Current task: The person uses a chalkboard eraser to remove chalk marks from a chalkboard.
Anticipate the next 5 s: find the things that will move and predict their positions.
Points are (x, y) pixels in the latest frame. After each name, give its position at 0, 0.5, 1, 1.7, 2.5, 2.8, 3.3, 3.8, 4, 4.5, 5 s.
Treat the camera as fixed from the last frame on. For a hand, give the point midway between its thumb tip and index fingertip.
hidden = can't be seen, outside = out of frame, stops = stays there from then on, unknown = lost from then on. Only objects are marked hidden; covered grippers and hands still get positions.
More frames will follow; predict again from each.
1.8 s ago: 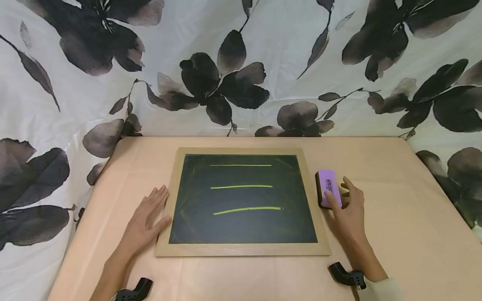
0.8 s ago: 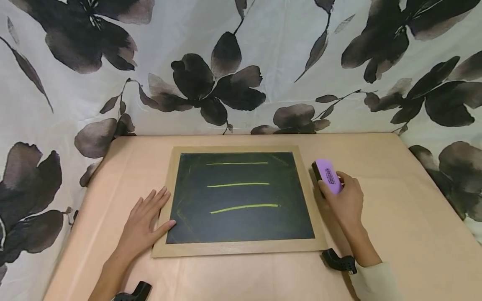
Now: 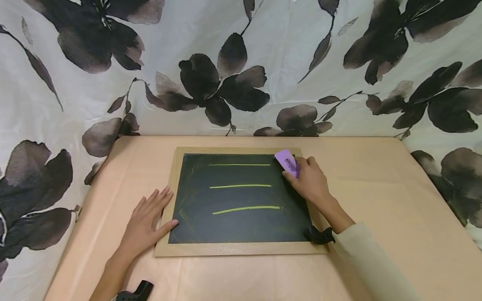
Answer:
purple chalkboard eraser: (288, 164) (283, 164) (276, 161) (251, 160) (210, 162) (210, 165) (222, 165) (256, 164) (271, 164) (283, 167) (273, 166)
right hand: (296, 166) (290, 166) (282, 162) (256, 161) (216, 162) (217, 166) (229, 166) (263, 166) (277, 167) (290, 170) (280, 167)

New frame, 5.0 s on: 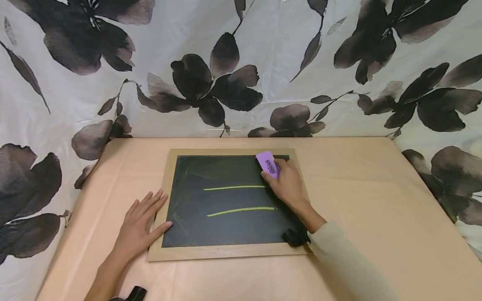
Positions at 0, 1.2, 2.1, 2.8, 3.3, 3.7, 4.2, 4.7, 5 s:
purple chalkboard eraser: (267, 166) (229, 164) (199, 169) (243, 163) (272, 175) (273, 180) (262, 182) (242, 177) (228, 176)
right hand: (274, 167) (236, 165) (208, 170) (251, 163) (280, 177) (281, 184) (270, 184) (249, 179) (235, 178)

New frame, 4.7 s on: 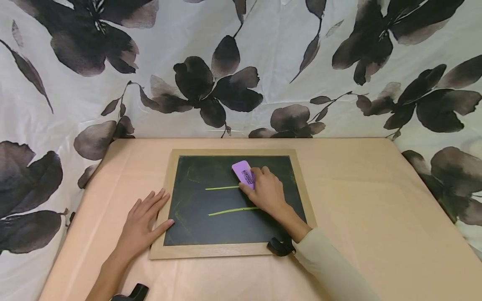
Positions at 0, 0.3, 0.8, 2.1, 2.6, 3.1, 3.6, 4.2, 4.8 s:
purple chalkboard eraser: (244, 176) (230, 175) (205, 178) (238, 179) (265, 177) (270, 182) (237, 182) (203, 184) (194, 197)
right hand: (251, 177) (237, 177) (212, 181) (245, 182) (272, 180) (277, 185) (245, 185) (212, 189) (201, 200)

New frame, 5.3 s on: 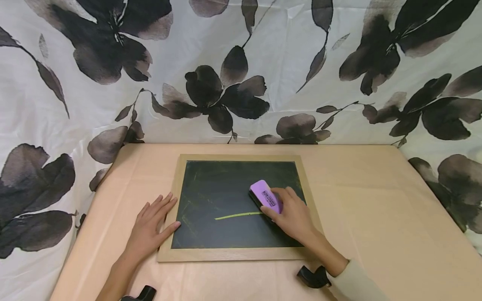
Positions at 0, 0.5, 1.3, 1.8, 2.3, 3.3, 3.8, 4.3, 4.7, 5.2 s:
purple chalkboard eraser: (265, 198) (279, 202) (257, 205) (227, 210) (209, 219) (224, 223) (246, 216) (262, 212) (264, 213) (251, 211)
right hand: (271, 201) (286, 205) (264, 209) (234, 213) (217, 222) (230, 225) (252, 218) (269, 215) (272, 216) (258, 216)

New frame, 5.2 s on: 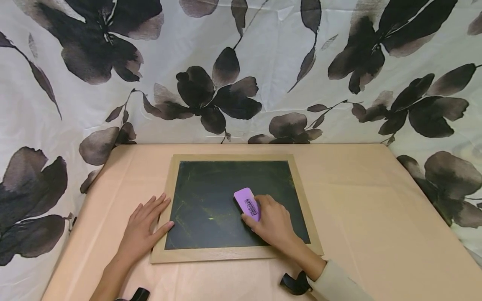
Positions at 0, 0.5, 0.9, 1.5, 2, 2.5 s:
purple chalkboard eraser: (247, 205) (226, 206) (205, 216) (187, 236) (245, 213) hidden
right hand: (254, 209) (233, 210) (213, 219) (195, 238) (250, 215) unknown

